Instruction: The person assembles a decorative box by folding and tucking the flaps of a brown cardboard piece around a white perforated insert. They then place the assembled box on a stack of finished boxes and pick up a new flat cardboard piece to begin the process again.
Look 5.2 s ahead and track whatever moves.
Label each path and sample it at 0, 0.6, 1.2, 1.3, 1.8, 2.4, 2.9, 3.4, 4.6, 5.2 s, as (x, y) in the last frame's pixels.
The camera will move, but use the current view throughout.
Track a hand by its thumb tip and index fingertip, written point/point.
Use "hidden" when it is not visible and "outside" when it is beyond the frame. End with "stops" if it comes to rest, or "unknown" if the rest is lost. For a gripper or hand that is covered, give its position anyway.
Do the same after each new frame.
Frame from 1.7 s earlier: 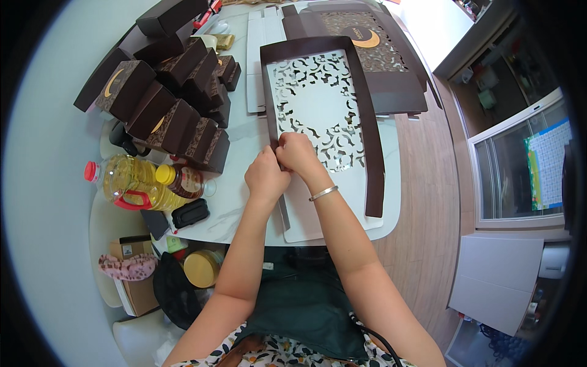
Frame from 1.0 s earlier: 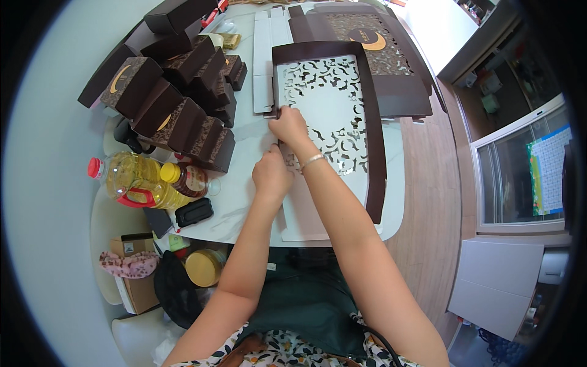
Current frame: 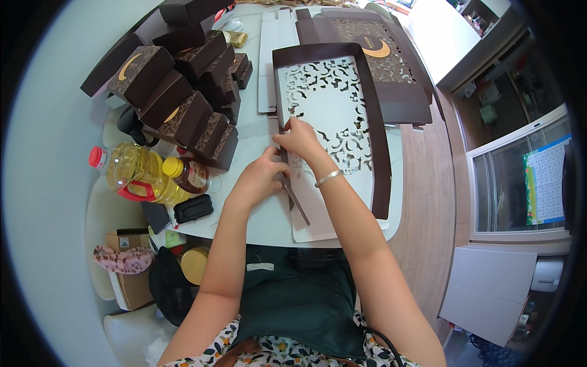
brown cardboard box lid with white perforated interior: (328, 116) (328, 115) (329, 114) (329, 112) (335, 91) (337, 88) (337, 88) (337, 86) (336, 84) (335, 82)
left hand: (278, 189)/(287, 176) (291, 197)/(290, 185) (288, 196)/(290, 186) (287, 190)/(289, 180) (278, 141)/(283, 133) (290, 144)/(293, 139) (290, 144)/(291, 142) (282, 150)/(291, 146) (293, 128)/(286, 99) (304, 140)/(293, 105)
right hand: (278, 137)/(289, 133) (306, 202)/(301, 185) (404, 187)/(395, 163) (399, 184)/(392, 159) (382, 156)/(377, 148) (382, 157)/(383, 151) (385, 153)/(393, 157) (381, 158)/(387, 158) (379, 142)/(389, 118) (367, 147)/(377, 120)

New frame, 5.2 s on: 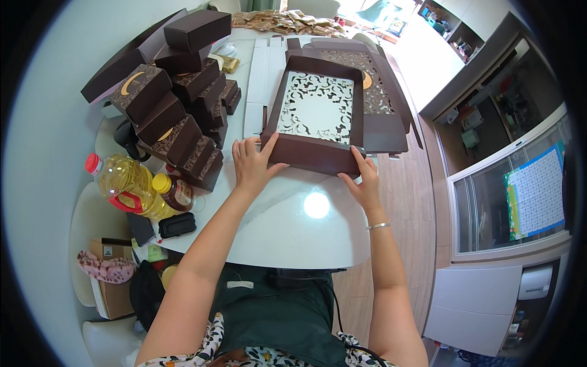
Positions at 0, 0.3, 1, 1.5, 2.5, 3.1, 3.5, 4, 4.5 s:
brown cardboard box lid with white perforated interior: (316, 112) (316, 112) (316, 109) (316, 110) (316, 108) (316, 109) (316, 108) (320, 117) (325, 123)
left hand: (284, 166)/(276, 132) (306, 172)/(304, 135) (308, 171)/(305, 138) (309, 172)/(307, 141) (305, 173)/(306, 144) (307, 172)/(306, 149) (311, 171)/(307, 148) (307, 179)/(300, 155) (293, 183)/(294, 168)
right hand: (343, 174)/(354, 148) (342, 173)/(353, 147) (318, 139)/(326, 142) (313, 138)/(322, 148) (312, 141)/(317, 146) (271, 143)/(276, 144) (300, 139)/(312, 142) (339, 160)/(338, 162) (328, 172)/(331, 175)

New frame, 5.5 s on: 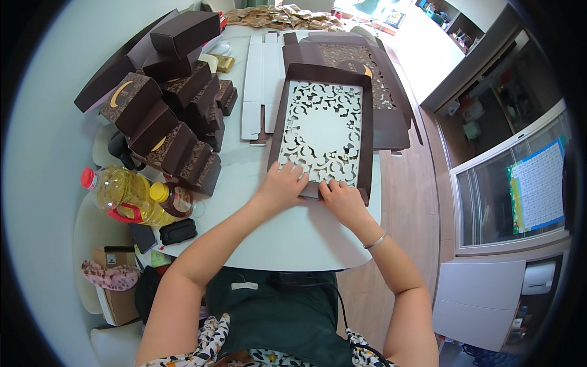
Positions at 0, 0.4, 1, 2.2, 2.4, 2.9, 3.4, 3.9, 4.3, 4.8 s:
brown cardboard box lid with white perforated interior: (322, 128) (321, 128) (320, 132) (330, 150) (331, 150) (329, 148) (325, 153) stops
left hand: (301, 198)/(304, 177) (302, 197)/(302, 178) (305, 199)/(293, 168) (256, 156)/(257, 151) (257, 158)/(258, 148) (258, 143)/(256, 130) (261, 154)/(249, 147) (260, 146)/(246, 140) (269, 166)/(250, 147) (268, 167)/(253, 149)
right hand: (323, 202)/(328, 186) (317, 195)/(315, 184) (279, 172)/(275, 172) (263, 158)/(258, 161) (260, 159)/(258, 164) (287, 173)/(284, 180) (272, 164)/(270, 169) (272, 192)/(272, 191) (271, 187)/(270, 187) (270, 187)/(270, 176)

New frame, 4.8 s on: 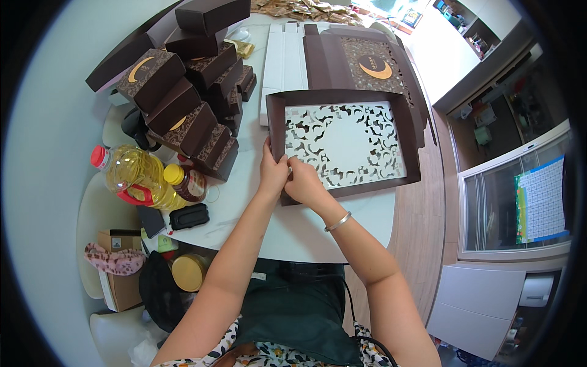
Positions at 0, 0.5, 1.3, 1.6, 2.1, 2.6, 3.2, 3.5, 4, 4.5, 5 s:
brown cardboard box lid with white perforated interior: (344, 144) (340, 157) (345, 162) (344, 167) (342, 171) (343, 174) (343, 175) (347, 177) (345, 182) (343, 186) (337, 190)
left hand: (285, 156)/(271, 136) (278, 165)/(264, 148) (276, 152)/(266, 137) (277, 156)/(267, 141) (270, 140)/(273, 138) (275, 147)/(272, 134) (283, 158)/(274, 143) (290, 164)/(277, 153) (283, 190)/(272, 158) (276, 217)/(269, 173) (263, 214)/(260, 182)
right hand: (287, 176)/(287, 165) (285, 192)/(276, 184) (285, 140)/(279, 142) (279, 141)/(273, 144) (272, 146)/(266, 148) (282, 121)/(275, 129) (266, 133)/(277, 142) (267, 137)/(277, 142) (272, 135)/(279, 140) (274, 133)/(285, 132) (271, 145)/(281, 141)

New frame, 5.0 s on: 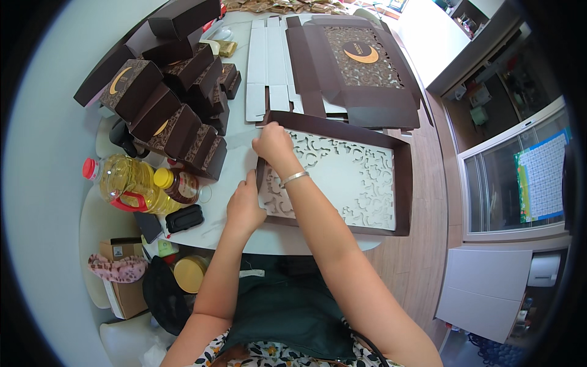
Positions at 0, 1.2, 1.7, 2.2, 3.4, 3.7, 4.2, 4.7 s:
brown cardboard box lid with white perforated interior: (330, 179) (323, 194) (321, 189) (322, 195) (319, 193) (318, 194) (320, 197) (324, 202)
left hand: (257, 210)/(252, 177) (286, 129)/(296, 122) (267, 140)/(276, 118) (259, 163)/(259, 148) (235, 217)/(235, 200) (235, 215)/(236, 202) (239, 220)/(238, 210) (248, 222)/(244, 213)
right hand: (259, 140)/(270, 135) (327, 151)/(334, 142) (327, 148)/(331, 142) (260, 133)/(271, 144) (250, 190)/(261, 195) (251, 240)/(254, 228) (249, 229)/(258, 232) (255, 228)/(260, 231)

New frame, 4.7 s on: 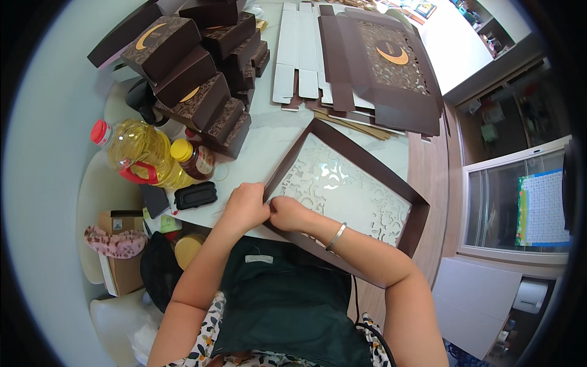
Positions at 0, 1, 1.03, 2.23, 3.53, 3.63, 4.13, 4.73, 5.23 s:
brown cardboard box lid with white perforated interior: (341, 195) (341, 208) (340, 206) (333, 189) (332, 189) (331, 189) (332, 188) (330, 187) (329, 182)
left hand: (262, 206)/(259, 197) (259, 216)/(261, 207) (258, 215)/(259, 206) (250, 195)/(250, 178) (249, 199)/(245, 182) (250, 200)/(245, 182) (243, 199)/(243, 183) (239, 198)/(244, 174) (258, 181)/(258, 156)
right hand: (268, 214)/(272, 217) (272, 227)/(272, 228) (271, 229)/(270, 229) (270, 219)/(255, 203) (261, 220)/(245, 208) (261, 219)/(245, 209) (257, 211)/(249, 202) (254, 153)/(268, 168) (265, 148)/(272, 153)

